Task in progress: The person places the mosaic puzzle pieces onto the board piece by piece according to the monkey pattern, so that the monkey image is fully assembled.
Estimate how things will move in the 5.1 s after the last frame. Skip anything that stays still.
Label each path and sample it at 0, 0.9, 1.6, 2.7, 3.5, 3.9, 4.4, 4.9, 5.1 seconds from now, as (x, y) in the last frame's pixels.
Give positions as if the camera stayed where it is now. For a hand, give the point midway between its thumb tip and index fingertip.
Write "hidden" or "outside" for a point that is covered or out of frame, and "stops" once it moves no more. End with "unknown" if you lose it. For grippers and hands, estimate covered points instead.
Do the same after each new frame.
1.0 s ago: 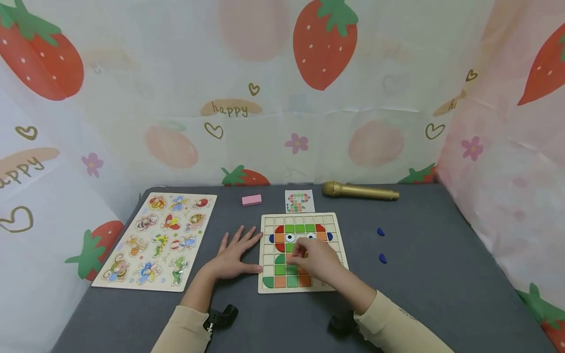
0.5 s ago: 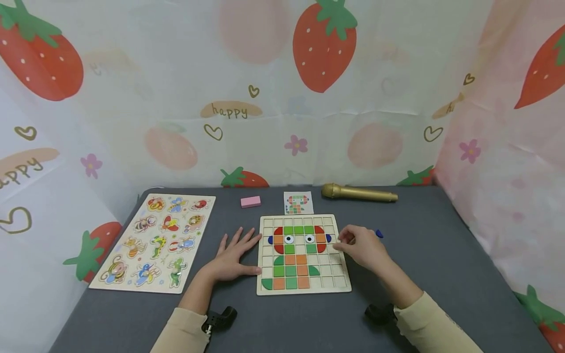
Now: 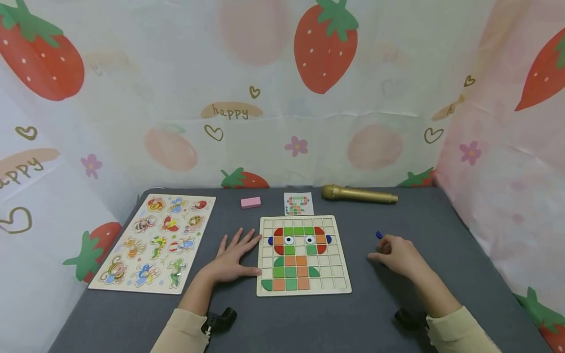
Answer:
blue semicircle puzzle piece: hidden hidden (315, 254) (268, 274) stops
right hand: (363, 248) (358, 244) (310, 246) (264, 262) (286, 244) (328, 225) (366, 230) (361, 229) (354, 228)

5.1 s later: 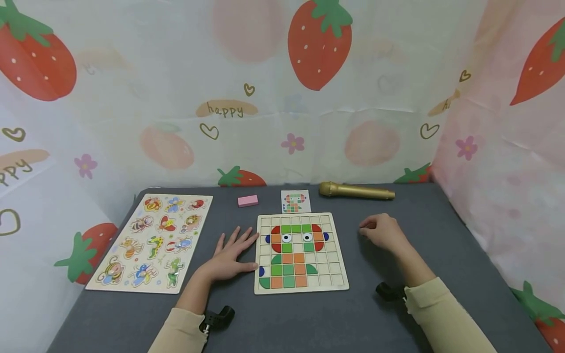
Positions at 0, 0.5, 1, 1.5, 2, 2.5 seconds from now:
blue semicircle puzzle piece: hidden (337, 240) (313, 244) (290, 253) (269, 260) hidden
right hand: (351, 225) (330, 230) (307, 236) (288, 244) (267, 250) unknown

